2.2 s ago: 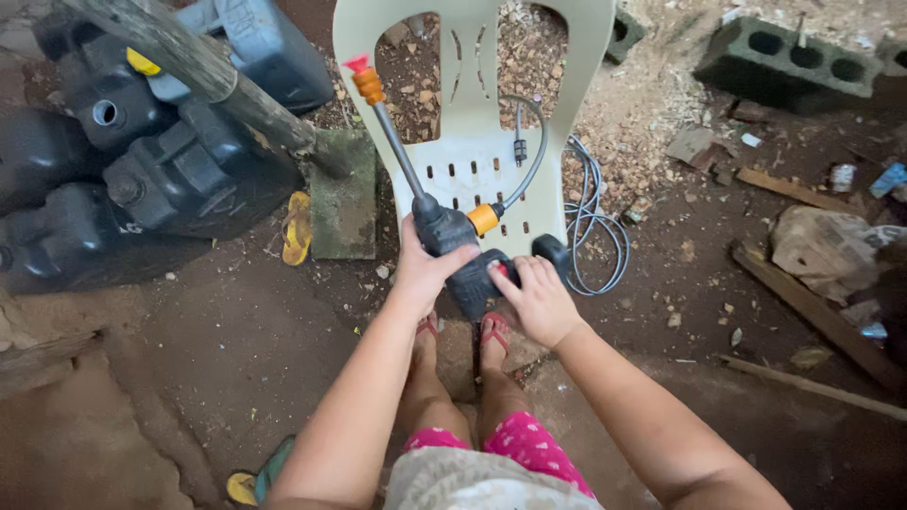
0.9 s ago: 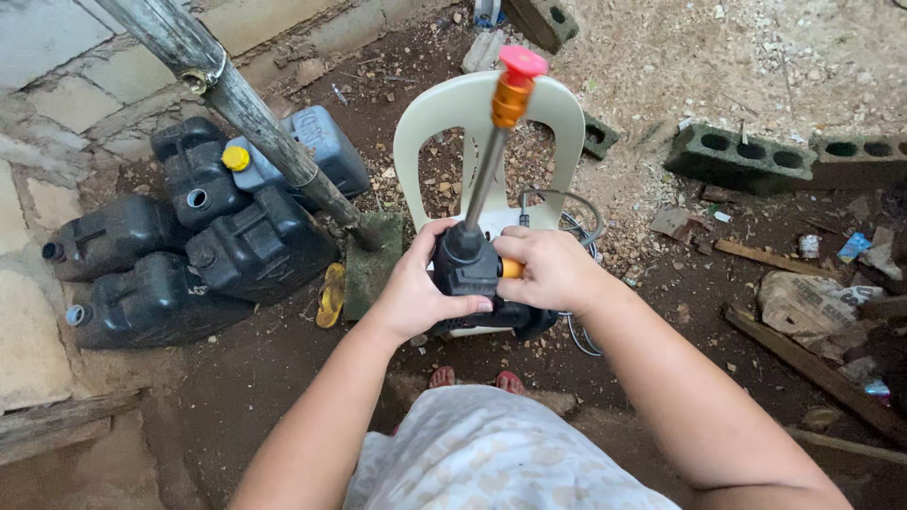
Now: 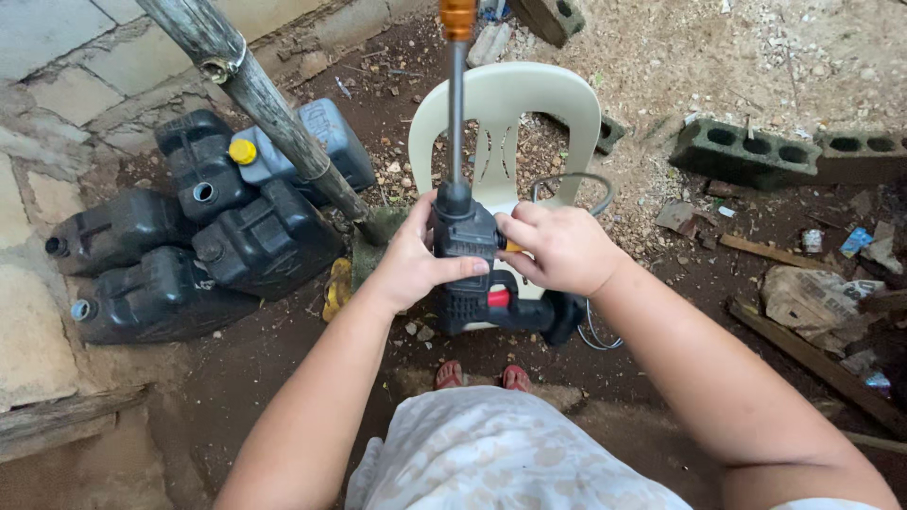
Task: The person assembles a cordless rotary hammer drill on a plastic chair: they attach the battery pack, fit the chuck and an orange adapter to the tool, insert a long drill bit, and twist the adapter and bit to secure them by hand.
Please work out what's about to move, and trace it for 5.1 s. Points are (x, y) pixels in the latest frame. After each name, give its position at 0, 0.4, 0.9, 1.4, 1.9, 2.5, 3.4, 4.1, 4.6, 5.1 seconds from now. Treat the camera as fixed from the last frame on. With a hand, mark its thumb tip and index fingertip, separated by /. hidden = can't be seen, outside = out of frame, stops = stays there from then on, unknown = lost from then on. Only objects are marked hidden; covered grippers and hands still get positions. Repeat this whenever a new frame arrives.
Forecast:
black cordless power tool with long metal shaft: (465, 244) (403, 222) (451, 252) (469, 264) (508, 264) (522, 265) (505, 261) (504, 260) (491, 268) (499, 257)
orange adapter with gray hose: (512, 245) (569, 228) (557, 244) (569, 272) (594, 248) (597, 245) (563, 261) (554, 263) (571, 251) (567, 274)
left hand: (478, 270)/(458, 196) (425, 242)/(404, 174) (469, 290)/(447, 203) (485, 307)/(476, 219) (533, 305)/(505, 222) (552, 298)/(505, 222) (528, 300)/(501, 223) (524, 298)/(501, 221) (513, 305)/(493, 223) (513, 294)/(488, 217)
right hand: (506, 259)/(502, 225) (544, 240)/(542, 208) (527, 264)/(543, 226) (556, 284)/(561, 261) (582, 255)/(577, 242) (594, 267)/(588, 227) (556, 283)/(550, 242) (550, 284)/(557, 248) (574, 269)/(564, 236) (561, 242)/(552, 234)

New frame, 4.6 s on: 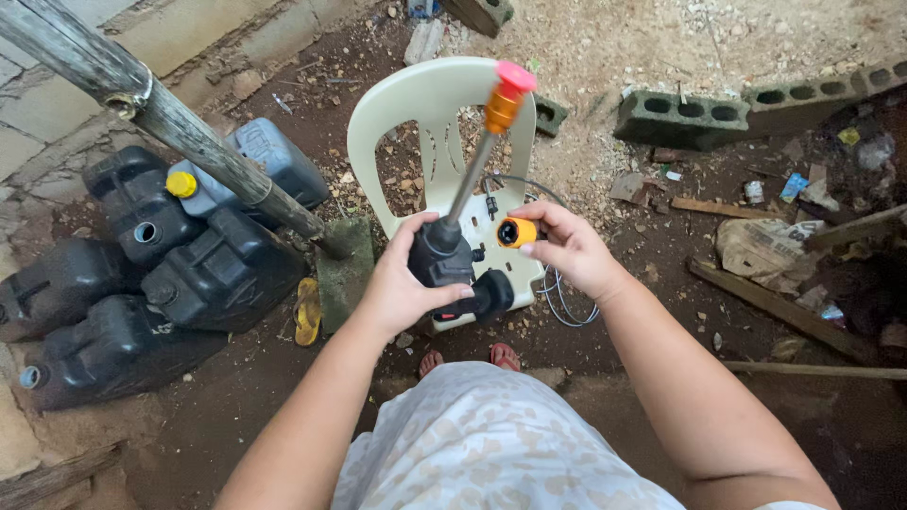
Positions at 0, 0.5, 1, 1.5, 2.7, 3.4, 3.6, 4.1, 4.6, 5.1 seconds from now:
black cordless power tool with long metal shaft: (442, 261) (449, 249) (423, 256) (409, 228) (447, 214) (454, 218) (455, 223) (458, 228) (441, 218) (436, 217)
orange adapter with gray hose: (517, 232) (519, 255) (559, 206) (514, 221) (495, 218) (502, 226) (502, 233) (501, 235) (486, 220) (483, 217)
left hand: (469, 293)/(437, 216) (469, 283)/(431, 210) (443, 283)/(411, 221) (433, 249)/(409, 190) (470, 236)/(446, 172) (475, 240)/(455, 178) (474, 248)/(454, 179) (481, 255)/(457, 185) (457, 235)/(438, 184) (449, 225)/(437, 184)
right hand: (523, 249)/(509, 219) (508, 225)/(499, 219) (538, 222)/(544, 193) (511, 246)/(504, 203) (495, 242)/(487, 200) (487, 250)/(497, 214) (490, 258)/(498, 221) (492, 260)/(494, 225) (494, 243)/(489, 204) (493, 240)/(483, 194)

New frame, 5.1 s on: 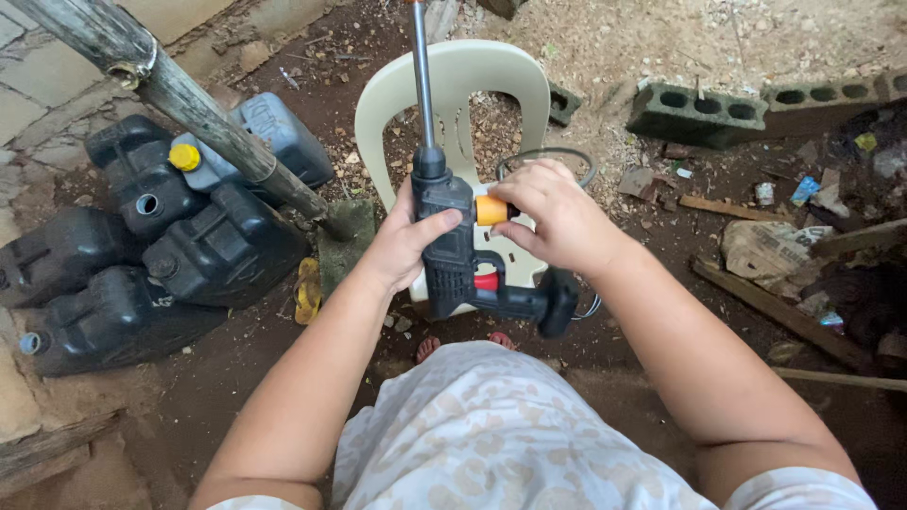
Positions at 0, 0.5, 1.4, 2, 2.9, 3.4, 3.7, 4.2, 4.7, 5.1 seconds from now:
black cordless power tool with long metal shaft: (442, 207) (441, 207) (448, 200) (452, 195) (449, 194) (453, 207) (448, 197) (445, 207) (415, 218) (428, 233)
orange adapter with gray hose: (490, 210) (488, 212) (497, 206) (496, 201) (495, 199) (501, 207) (498, 196) (493, 208) (465, 217) (474, 229)
left hand: (454, 215)/(444, 173) (453, 220)/(443, 173) (469, 217)/(448, 158) (470, 209)/(450, 159) (468, 213)/(448, 152) (471, 235)/(452, 151) (467, 219)/(443, 145) (463, 235)/(443, 159) (424, 245)/(414, 171) (446, 265)/(430, 193)
right hand: (498, 234)/(492, 187) (484, 239)/(484, 197) (492, 229)/(497, 195) (494, 217)/(502, 195) (493, 219)/(498, 196) (495, 221)/(487, 202) (506, 233)/(503, 175) (495, 232)/(490, 190) (517, 228)/(503, 205) (513, 234)/(508, 220)

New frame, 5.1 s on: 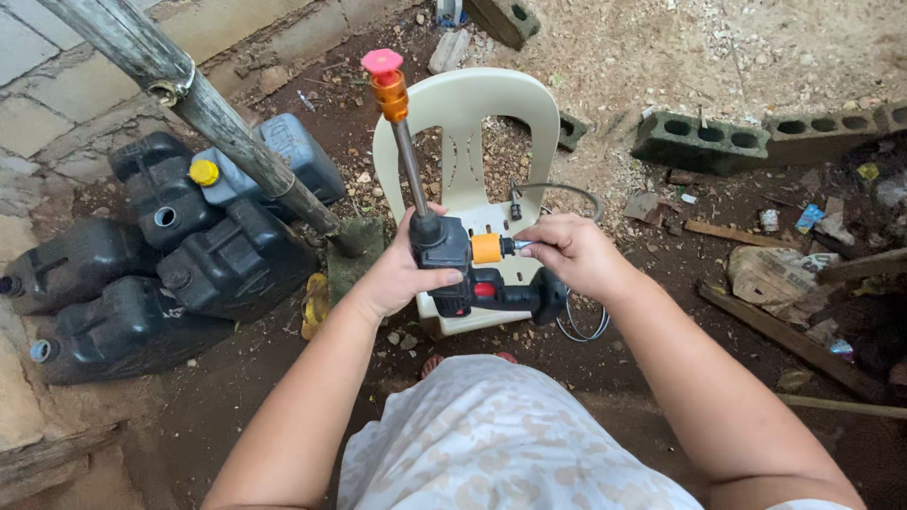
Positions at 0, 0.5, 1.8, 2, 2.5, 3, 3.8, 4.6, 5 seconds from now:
black cordless power tool with long metal shaft: (442, 251) (450, 252) (428, 252) (423, 249) (420, 238) (416, 236) (439, 251) (417, 261) (413, 253)
orange adapter with gray hose: (486, 248) (492, 247) (474, 251) (469, 248) (466, 247) (461, 239) (481, 261) (461, 270) (456, 263)
left hand: (458, 282)/(444, 212) (468, 285)/(451, 217) (442, 284)/(429, 210) (436, 281)/(425, 209) (435, 266)/(422, 198) (427, 240)/(411, 197) (455, 284)/(441, 211) (428, 294)/(420, 227) (425, 281)/(413, 216)
right hand: (525, 253)/(519, 240) (524, 252)/(518, 242) (512, 265)/(503, 253) (530, 262)/(515, 231) (510, 251)/(505, 263) (504, 249)/(503, 237) (516, 263)/(510, 276) (495, 280)/(487, 273) (501, 273)/(489, 260)

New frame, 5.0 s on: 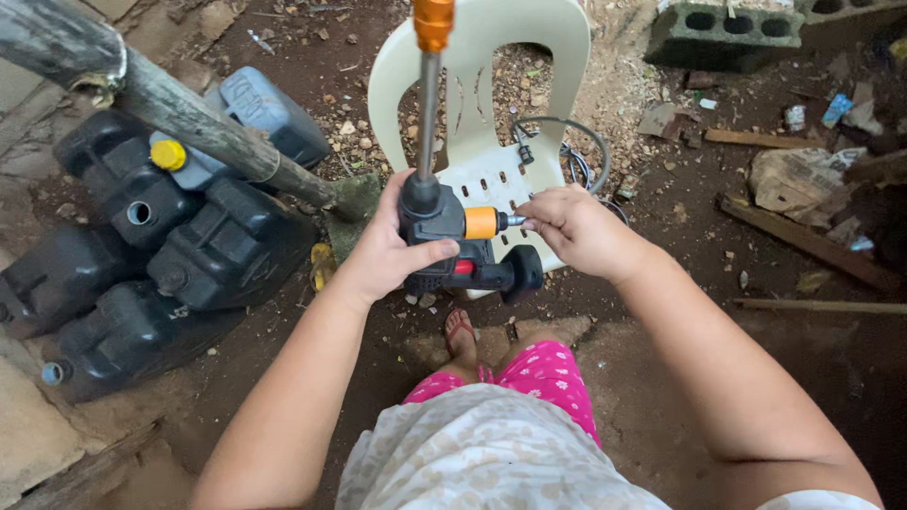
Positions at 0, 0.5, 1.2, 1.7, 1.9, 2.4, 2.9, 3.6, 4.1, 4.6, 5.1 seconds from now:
black cordless power tool with long metal shaft: (432, 221) (432, 211) (442, 209) (450, 217) (450, 214) (452, 209) (448, 208) (452, 212) (451, 218) (459, 236) (487, 227)
orange adapter with gray hose: (480, 222) (480, 210) (485, 212) (488, 222) (489, 221) (492, 210) (488, 205) (488, 211) (485, 219) (491, 238) (519, 228)
left hand: (452, 251)/(426, 175) (449, 229)/(425, 165) (460, 221)/(437, 171) (467, 246)/(449, 177) (468, 243)/(451, 176) (473, 235)/(451, 175) (470, 235)/(447, 178) (474, 241)/(451, 178) (469, 249)/(451, 186) (468, 267)/(464, 207) (502, 259)/(489, 200)
right hand: (534, 227)/(518, 214) (525, 219)/(517, 187) (515, 224)/(508, 198) (524, 229)/(515, 220) (525, 229)/(520, 224) (526, 217)/(515, 205) (573, 216)/(587, 148) (529, 227)/(515, 189) (517, 229)/(503, 207) (521, 245)/(508, 237) (542, 237)/(538, 223)

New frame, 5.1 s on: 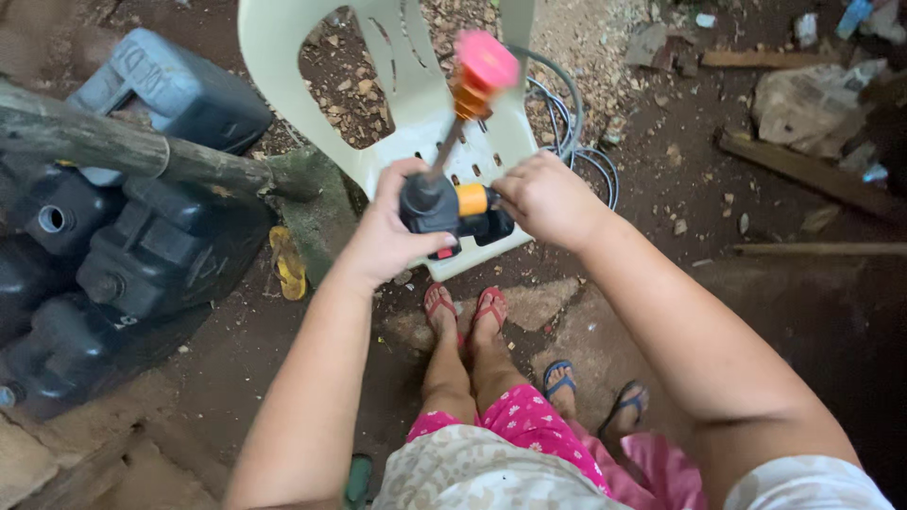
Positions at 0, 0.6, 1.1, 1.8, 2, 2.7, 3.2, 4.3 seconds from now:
black cordless power tool with long metal shaft: (428, 205) (426, 204) (425, 195) (416, 180) (421, 177) (424, 179) (426, 192) (428, 186)
orange adapter with gray hose: (472, 200) (474, 196) (474, 193) (468, 182) (471, 179) (471, 183) (473, 196) (471, 187)
left hand: (450, 243)/(428, 171) (448, 221)/(415, 162) (443, 186)/(419, 152) (432, 175)/(408, 140) (447, 184)/(414, 138) (455, 200)/(416, 138) (457, 206)/(418, 152) (453, 201)/(422, 150)
right hand: (500, 209)/(495, 191) (515, 201)/(511, 192) (515, 197)/(511, 186) (508, 188)/(501, 175) (514, 186)/(504, 171) (503, 193)/(495, 177) (503, 206)/(496, 186) (508, 192)/(494, 176)

